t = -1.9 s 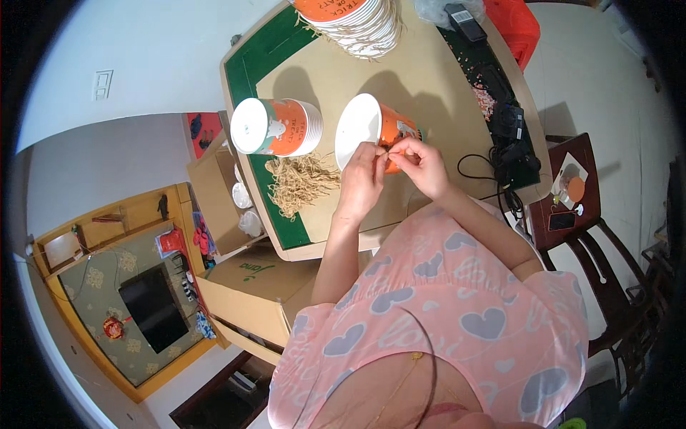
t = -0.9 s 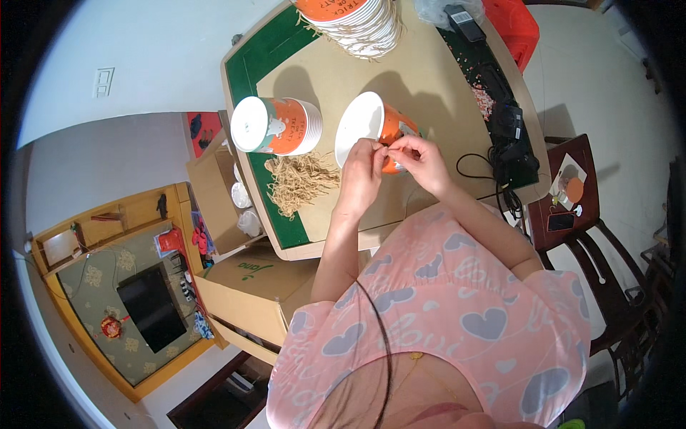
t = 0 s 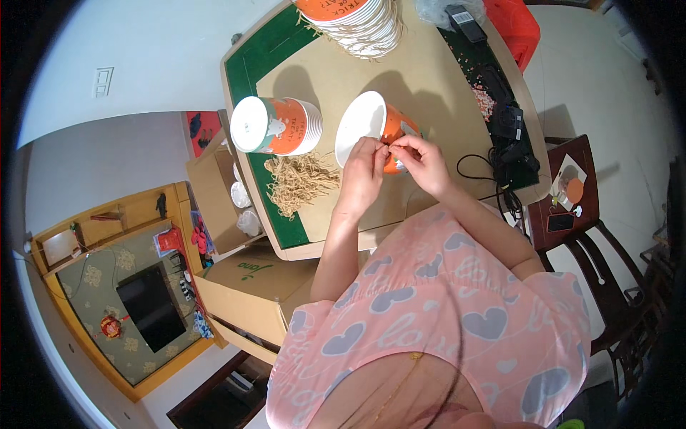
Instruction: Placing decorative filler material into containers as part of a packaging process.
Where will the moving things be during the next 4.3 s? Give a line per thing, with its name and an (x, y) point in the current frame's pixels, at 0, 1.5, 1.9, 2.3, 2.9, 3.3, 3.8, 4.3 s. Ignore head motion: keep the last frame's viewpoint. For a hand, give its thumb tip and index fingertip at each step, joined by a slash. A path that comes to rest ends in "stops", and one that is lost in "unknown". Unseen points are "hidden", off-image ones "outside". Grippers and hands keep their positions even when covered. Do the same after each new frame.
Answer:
orange Halloween paper bucket: (374, 127) (375, 129) (370, 129) (369, 130) (370, 140) (373, 137) stops
piece of tan twine: (387, 148) (390, 152) (389, 153) (395, 153) (408, 152) (398, 146) (404, 147) (416, 148)
left hand: (384, 151)/(382, 152) (380, 151)/(380, 140) (384, 158)/(385, 139) (393, 157)/(396, 141) (397, 153)/(398, 150) (400, 153)/(393, 140) (401, 149)/(397, 135) (415, 154)/(414, 149)
right hand: (394, 150)/(392, 149) (394, 146)/(397, 145) (395, 150)/(399, 146) (402, 150)/(406, 146) (422, 155)/(419, 145) (406, 154)/(397, 137) (410, 152)/(409, 135) (423, 135)/(422, 134)

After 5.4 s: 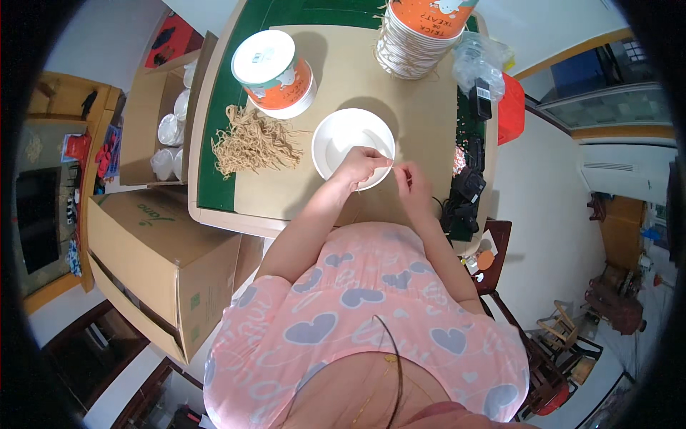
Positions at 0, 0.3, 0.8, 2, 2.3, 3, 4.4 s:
piece of tan twine: (391, 163) (391, 168) (394, 161) (386, 164) (382, 161) (378, 159) (371, 162)
left hand: (391, 162)/(386, 164) (391, 160)/(387, 163) (390, 169)/(389, 167) (384, 166)/(382, 164) (376, 162)/(374, 162) (372, 159)/(371, 159) (369, 154)/(366, 154)
right hand: (397, 172)/(399, 172) (398, 171)/(400, 173) (401, 162)/(403, 161) (391, 166)/(389, 165) (388, 168)/(388, 158) (381, 167)/(382, 156) (377, 167)/(381, 167)

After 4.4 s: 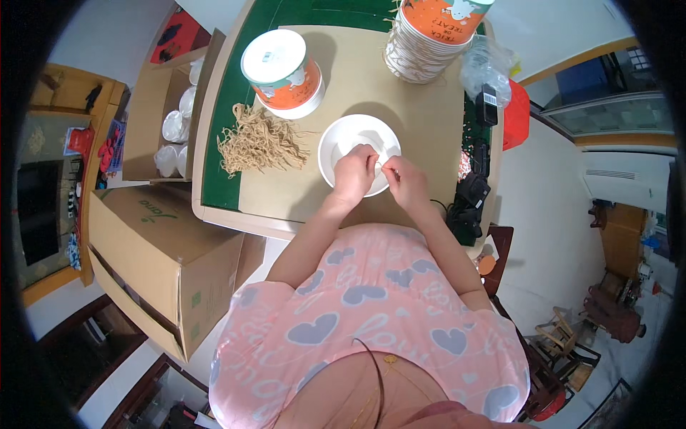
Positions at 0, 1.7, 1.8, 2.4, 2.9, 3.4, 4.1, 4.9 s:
orange Halloween paper bucket: (359, 152) (378, 159) (383, 162) (401, 154) (401, 154) (401, 154) (401, 154) (394, 144)
piece of tan twine: (378, 165) (390, 148) (391, 150) (376, 174) (391, 196) (404, 181) (394, 170) (383, 163)
left hand: (376, 157)/(373, 157) (343, 161)/(335, 152) (344, 164)/(336, 162) (370, 150)/(384, 150) (378, 193)/(385, 195) (403, 207)/(408, 202) (399, 206)/(390, 207) (383, 181)/(392, 175)
right hand: (384, 170)/(388, 170) (415, 154)/(414, 147) (413, 152)/(415, 141) (371, 205)/(365, 201) (445, 181)/(444, 175) (411, 212)/(414, 198) (400, 212)/(401, 212) (395, 209)/(398, 209)

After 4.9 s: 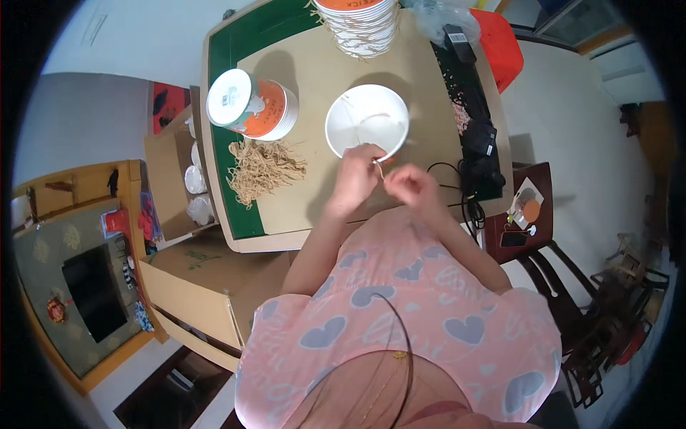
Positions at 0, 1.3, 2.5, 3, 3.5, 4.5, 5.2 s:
orange Halloween paper bucket: (368, 124) (364, 129) (363, 143) (359, 144) (365, 146) (364, 142) (369, 141)
piece of tan twine: (367, 147) (366, 145) (394, 151) (393, 152) (374, 145) (394, 151) (403, 152)
left hand: (374, 163)/(380, 155) (385, 163)/(393, 145) (398, 156)/(397, 155) (396, 158)/(394, 158) (357, 127)/(341, 112) (390, 161)/(391, 161) (402, 164)/(400, 161)
right hand: (390, 187)/(394, 187) (395, 154)/(399, 153) (413, 133)/(413, 130) (403, 147)/(404, 143) (399, 141)/(402, 138) (401, 150)/(404, 147) (407, 152)/(410, 148)

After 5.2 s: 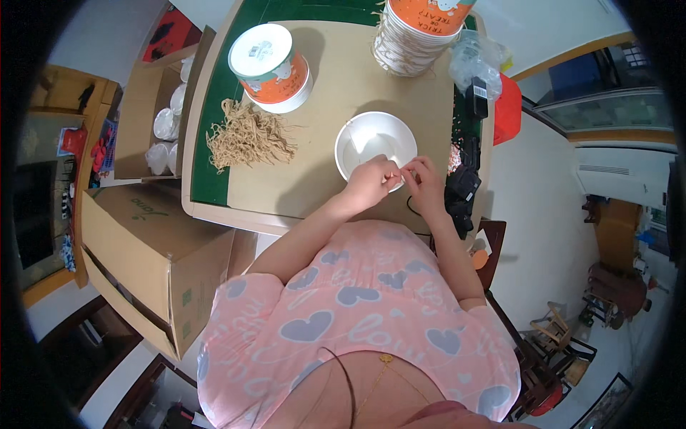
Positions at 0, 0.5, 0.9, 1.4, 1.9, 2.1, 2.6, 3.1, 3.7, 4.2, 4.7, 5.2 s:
orange Halloween paper bucket: (375, 150) (365, 154) (364, 154) (362, 154) (363, 154) (363, 154) (363, 154) (365, 154) (366, 154) (365, 154) (359, 157) (355, 178)
piece of tan twine: (400, 172) (397, 171) (396, 172) (394, 171) (388, 169) (390, 169) (384, 172) (383, 170) (385, 174) (384, 171) (388, 174) (398, 175)
left hand: (395, 182)/(394, 179) (398, 167)/(397, 176) (395, 167)/(394, 171) (392, 175)/(391, 173) (389, 172)/(392, 169) (389, 172)/(390, 170) (381, 169)/(380, 169) (379, 169)/(377, 168) (381, 182)/(384, 181) (382, 172)/(384, 171) (387, 176)/(389, 181) (392, 175)/(396, 180)
right hand: (403, 173)/(407, 171) (403, 176)/(406, 174) (402, 185)/(400, 172) (403, 180)/(402, 169) (398, 175)/(401, 174) (398, 174)/(402, 174) (390, 178)/(394, 170) (389, 177)/(392, 171) (391, 176)/(392, 175) (390, 177)/(393, 170) (393, 179)/(396, 175) (401, 180)/(405, 176)

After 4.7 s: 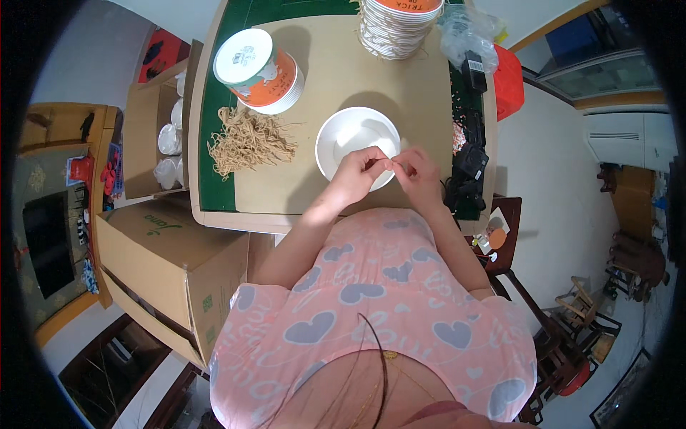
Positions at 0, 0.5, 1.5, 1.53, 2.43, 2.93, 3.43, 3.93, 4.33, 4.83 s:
orange Halloween paper bucket: (358, 147) (357, 169) (363, 178) (362, 177) (376, 177) outside outside outside outside outside
piece of tan twine: (389, 161) (399, 161) (394, 158) (395, 159) (419, 49) outside outside (405, 20) stops
left hand: (387, 163)/(389, 168) (390, 161)/(395, 166) (387, 170)/(391, 168) (380, 169)/(383, 166) (340, 162)/(340, 171) outside outside outside (299, 29)/(291, 3) (261, 79)/(255, 74)
right hand: (395, 165)/(396, 161) (403, 166)/(407, 161) (402, 150)/(401, 139) (401, 151)/(400, 141) (402, 149)/(403, 150) outside outside (477, 64)/(480, 54) (467, 84)/(483, 64) (447, 86)/(453, 71)

